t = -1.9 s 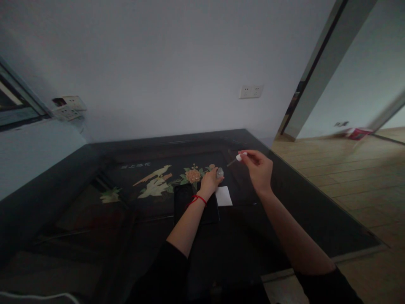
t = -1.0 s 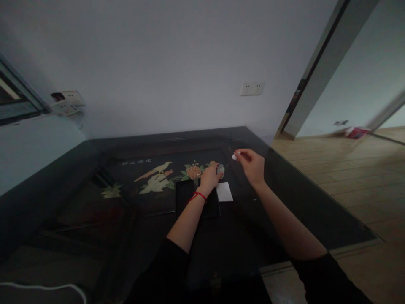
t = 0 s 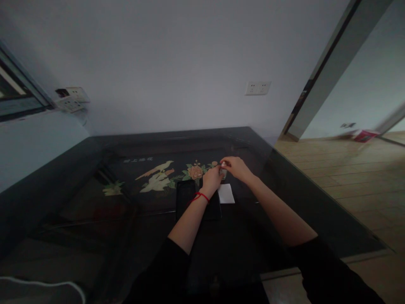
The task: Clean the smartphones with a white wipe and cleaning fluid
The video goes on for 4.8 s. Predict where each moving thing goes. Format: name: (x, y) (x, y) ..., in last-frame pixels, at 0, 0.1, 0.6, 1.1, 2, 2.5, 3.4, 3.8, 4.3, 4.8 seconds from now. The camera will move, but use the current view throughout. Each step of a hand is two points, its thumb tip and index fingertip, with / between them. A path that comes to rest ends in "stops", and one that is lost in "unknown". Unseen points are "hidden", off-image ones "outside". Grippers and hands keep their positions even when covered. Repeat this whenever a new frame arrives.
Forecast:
white wipe: (227, 193) (227, 193) (227, 193) (227, 193) (227, 188) (230, 161) (208, 177) (207, 179) (216, 173) (209, 184)
black phone case: (185, 198) (185, 198) (185, 198) (185, 198) (184, 198) (200, 192) (205, 195) (206, 197) (206, 195) (203, 194)
left hand: (223, 174)/(222, 169) (223, 174)/(222, 169) (223, 175)/(221, 169) (214, 175)/(211, 165) (177, 190)/(176, 191) (194, 189)/(197, 177) (197, 186)/(201, 178) (199, 188)/(203, 181) (201, 188)/(195, 176) (195, 185)/(193, 176)
right hand: (223, 166)/(220, 164) (223, 166)/(221, 165) (223, 167)/(219, 166) (234, 175)/(232, 176) (231, 190)/(233, 189) (232, 165)/(234, 163) (216, 182)/(209, 178) (213, 184)/(206, 183) (218, 177)/(213, 173) (214, 184)/(207, 182)

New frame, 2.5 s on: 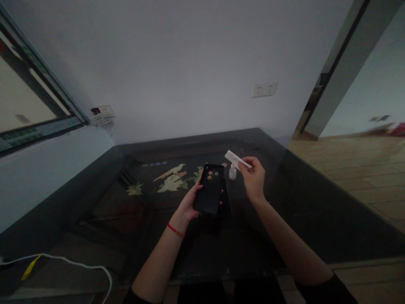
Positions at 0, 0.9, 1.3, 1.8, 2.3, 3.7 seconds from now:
white wipe: (236, 160) (217, 176) (216, 178) (224, 171) (218, 182) (202, 202)
left hand: (205, 187)/(208, 177) (207, 185)/(211, 178) (209, 186)/(214, 181) (211, 186)/(206, 176) (206, 184)/(204, 176) (192, 181)/(198, 175)
right hand: (240, 164)/(241, 162) (225, 181)/(218, 178) (223, 183)/(216, 183) (227, 176)/(222, 173) (223, 183)/(216, 181) (210, 205)/(198, 206)

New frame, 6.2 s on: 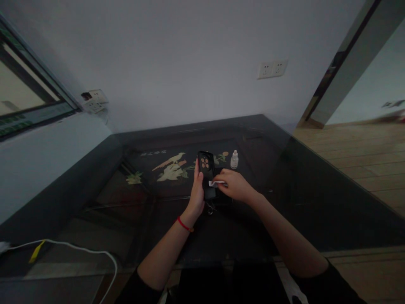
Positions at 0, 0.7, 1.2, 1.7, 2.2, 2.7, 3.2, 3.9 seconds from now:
white wipe: (216, 182) (213, 189) (232, 163) (234, 163) (236, 153) (216, 165) (219, 164) (203, 174)
black phone case: (207, 175) (204, 172) (219, 173) (220, 173) (224, 175) (214, 177) (217, 189) (210, 185)
left hand: (202, 171)/(196, 160) (196, 173)/(195, 160) (218, 184)/(217, 168) (219, 186)/(218, 169) (223, 190)/(214, 165) (222, 186)/(209, 166) (218, 186)/(215, 169) (203, 178)/(208, 172)
right hand: (219, 184)/(212, 184) (210, 185)/(207, 183) (234, 160)/(232, 156) (235, 160)/(233, 156) (241, 154)/(235, 150) (225, 171)/(213, 167) (225, 168)/(217, 163) (212, 183)/(201, 179)

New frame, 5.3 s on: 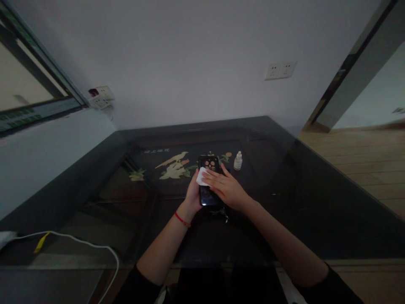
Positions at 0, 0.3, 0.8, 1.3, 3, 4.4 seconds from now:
white wipe: (202, 177) (195, 196) (202, 187) (217, 171) (217, 182) (203, 183)
black phone case: (209, 183) (200, 175) (204, 177) (210, 181) (192, 176) (209, 173)
left hand: (199, 171)/(210, 171) (191, 169)/(206, 165) (194, 170)/(207, 167) (200, 170)/(214, 168) (185, 171)/(190, 164) (205, 173)/(213, 173)
right hand: (211, 187)/(199, 181) (205, 204)/(193, 201) (209, 195)/(200, 190) (224, 175)/(214, 171) (218, 182)/(210, 180) (215, 190)/(201, 189)

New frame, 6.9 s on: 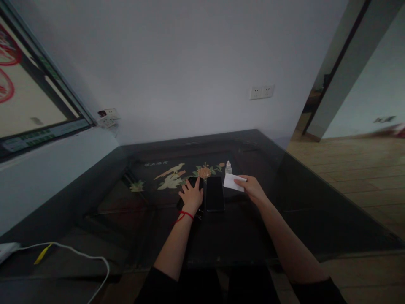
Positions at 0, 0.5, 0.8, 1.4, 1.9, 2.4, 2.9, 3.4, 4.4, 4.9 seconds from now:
white wipe: (234, 182) (226, 188) (224, 188) (226, 170) (204, 196) (207, 187) (226, 171) (209, 198) (213, 190) (204, 195)
black phone case: (192, 193) (184, 186) stops
dark blue smartphone: (215, 193) (214, 193) (212, 191) (216, 188) (211, 184) (211, 186) (210, 187) (202, 182) stops
left hand: (204, 189)/(200, 179) (211, 187)/(207, 178) (210, 186)/(209, 179) (210, 181)/(217, 175) (200, 180)/(210, 175) (200, 180)/(210, 176) (203, 180)/(211, 174) (197, 179)/(203, 173) stops
right hand: (234, 181)/(234, 179) (226, 185)/(227, 184) (225, 184)/(226, 184) (232, 176)/(224, 168) (215, 198)/(202, 193) (215, 195)/(203, 191) (229, 176)/(221, 168) (216, 195)/(206, 194) (219, 194)/(209, 192) (216, 203)/(202, 200)

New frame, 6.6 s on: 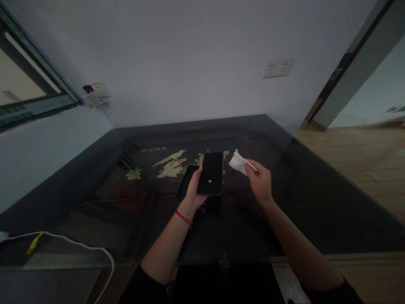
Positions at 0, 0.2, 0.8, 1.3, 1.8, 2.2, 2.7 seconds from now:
white wipe: (240, 163) (241, 165) (243, 163) (229, 165) (207, 195) (222, 189) (233, 170)
dark blue smartphone: (211, 174) (219, 181) (223, 181) (225, 190) (213, 173) (211, 172) (212, 176)
left hand: (204, 168)/(213, 162) (211, 171)/(221, 166) (219, 176)/(219, 164) (219, 175)/(230, 171) (204, 171)/(217, 169) (208, 170)/(217, 168) (213, 174)/(210, 165)
right hand: (244, 166)/(238, 163) (242, 166)/(238, 161) (246, 163)/(242, 162) (236, 172)/(226, 168) (217, 201)/(204, 199) (224, 190)/(214, 190) (238, 167)/(234, 166)

